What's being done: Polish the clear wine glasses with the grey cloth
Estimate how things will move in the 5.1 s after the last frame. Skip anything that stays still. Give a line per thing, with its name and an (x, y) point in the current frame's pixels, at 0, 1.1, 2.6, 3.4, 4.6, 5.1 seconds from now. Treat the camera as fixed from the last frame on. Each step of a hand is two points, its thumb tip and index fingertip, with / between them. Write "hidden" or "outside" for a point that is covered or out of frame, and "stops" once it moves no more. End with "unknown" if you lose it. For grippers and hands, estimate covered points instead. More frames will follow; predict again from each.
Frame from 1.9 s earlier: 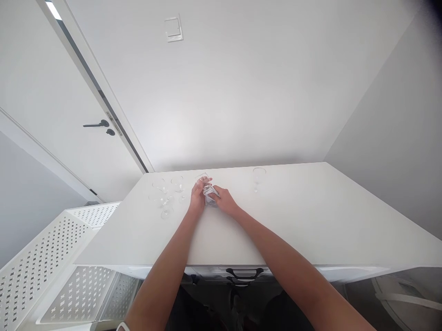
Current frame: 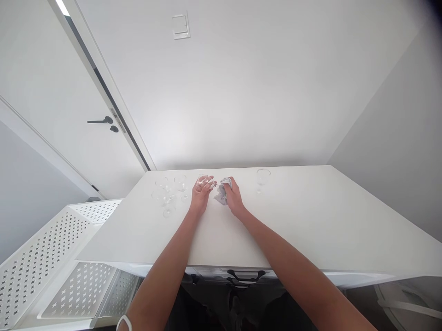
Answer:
grey cloth: (223, 191) (215, 202) hidden (211, 191) (224, 183) (220, 183)
clear wine glass: (206, 184) (207, 182) (253, 180) stops
clear wine glass: (181, 185) (181, 185) (181, 185) (190, 186) (201, 186) (204, 189)
left hand: (210, 184)/(209, 179) (214, 184)/(206, 174) (196, 192)/(197, 195) (179, 189)/(184, 184) (198, 187)/(197, 180) (207, 188)/(205, 183)
right hand: (224, 182)/(223, 185) (216, 205)/(210, 199) (239, 206)/(238, 206) (219, 190)/(215, 188) (227, 188)/(227, 188) (223, 190)/(222, 183)

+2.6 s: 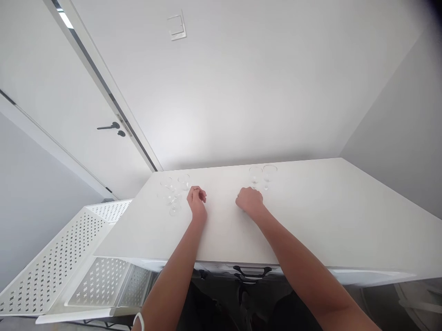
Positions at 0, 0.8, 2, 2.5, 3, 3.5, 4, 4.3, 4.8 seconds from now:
grey cloth: hidden (214, 189) (228, 181) (223, 181) (223, 191) (222, 192) (216, 195) (220, 191) (220, 189)
clear wine glass: (186, 184) (194, 185) (204, 184) (207, 187) (213, 191) (214, 191) (210, 193) (214, 191) (215, 189)
left hand: (200, 191)/(202, 194) (184, 188)/(189, 183) (201, 185)/(201, 179) (210, 186)/(209, 181) (214, 188)/(215, 184) (213, 187)/(215, 186) (207, 186)/(215, 187) (214, 189)/(216, 185) (216, 188)/(216, 183)
right hand: (244, 203)/(243, 203) (222, 188)/(219, 186) (231, 186)/(231, 185) (227, 188)/(225, 181) (228, 188)/(223, 174) (228, 189)/(220, 178) (216, 192)/(208, 185) (223, 185)/(217, 182) (224, 185)/(220, 181)

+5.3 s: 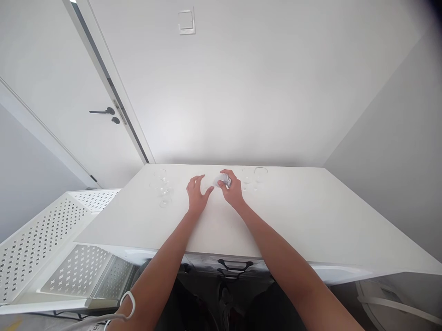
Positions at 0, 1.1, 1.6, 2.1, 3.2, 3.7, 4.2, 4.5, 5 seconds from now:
grey cloth: (222, 180) (217, 179) (223, 182) hidden (226, 178) (213, 184) (208, 193) (207, 195) (206, 190)
clear wine glass: (211, 182) (209, 180) (213, 182) (214, 183) (219, 182) (208, 181) (200, 186) stops
left hand: (211, 186)/(208, 180) (205, 183)/(209, 193) (214, 188)/(214, 200) (214, 190)/(211, 199) (217, 192)/(216, 200) (209, 190)/(205, 190) (202, 181)/(206, 178) (201, 179)/(206, 180) (200, 179)/(205, 182)

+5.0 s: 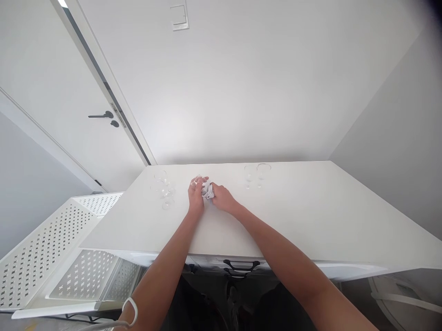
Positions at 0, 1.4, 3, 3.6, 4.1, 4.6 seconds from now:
grey cloth: (208, 190) (209, 189) (212, 190) (219, 187) (220, 184) (220, 189)
right hand: (204, 198)/(207, 196) (212, 194)/(211, 191) (204, 190)/(212, 195) (219, 176)/(217, 180) (215, 183)/(217, 186) (217, 184)/(220, 189)

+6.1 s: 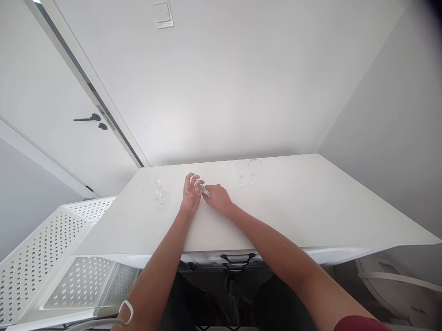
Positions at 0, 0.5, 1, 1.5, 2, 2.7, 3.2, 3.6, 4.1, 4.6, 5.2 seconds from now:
grey cloth: (206, 191) (215, 189) (263, 191) (259, 188) (259, 193) (215, 207) (212, 208) (209, 221) (222, 205) (223, 205) (229, 197)
clear wine glass: (196, 185) (212, 183) (264, 182) (258, 179) stops
clear wine glass: (160, 193) (160, 193) (160, 193) (160, 193) (160, 193) (160, 193) (160, 193) (160, 193) (160, 193) (156, 194) (195, 199)
left hand: (199, 188)/(193, 175) (204, 185)/(198, 195) (219, 199)/(205, 202) (214, 201)/(199, 202) (218, 216)/(202, 215) (205, 206)/(212, 202) (205, 204)/(203, 206) (211, 210)/(203, 202) (184, 206)/(184, 206) (144, 198)/(153, 197) (193, 196)/(194, 188)
right hand: (204, 195)/(208, 198) (210, 189)/(213, 192) (257, 190)/(259, 196) (255, 189)/(256, 195) (256, 196)/(263, 189) (221, 203)/(219, 196) (217, 209)/(220, 209) (215, 213)/(214, 208) (231, 199)/(228, 198) (227, 202)/(228, 194) (228, 201)/(230, 198)

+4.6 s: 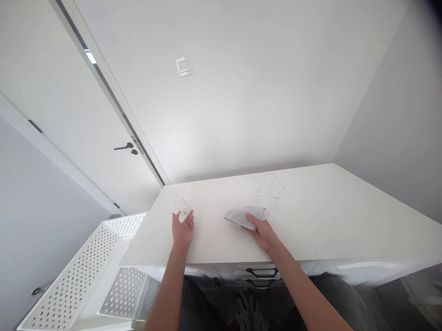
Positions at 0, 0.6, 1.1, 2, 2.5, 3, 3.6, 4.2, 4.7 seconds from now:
grey cloth: (244, 217) (250, 210) (235, 217) (233, 216) (226, 216) (227, 218) (232, 219) (230, 216) (242, 213)
clear wine glass: (183, 209) (218, 212) (224, 212) (223, 212) (219, 215) (221, 217) (221, 216) (221, 216) (233, 216)
left hand: (175, 213)/(181, 212) (218, 209)/(217, 203) (228, 214)/(225, 205) (223, 215)/(223, 208) (222, 213)/(221, 209) (225, 217)/(223, 212) (219, 213)/(219, 210) (222, 215)/(224, 210) (218, 214)/(218, 210)
right hand: (249, 214)/(248, 207) (249, 214)/(250, 211) (234, 224)/(236, 203) (237, 215)/(229, 205) (232, 222)/(224, 209) (232, 220)/(226, 209) (238, 221)/(231, 207) (229, 220)/(229, 212) (239, 211)/(238, 208)

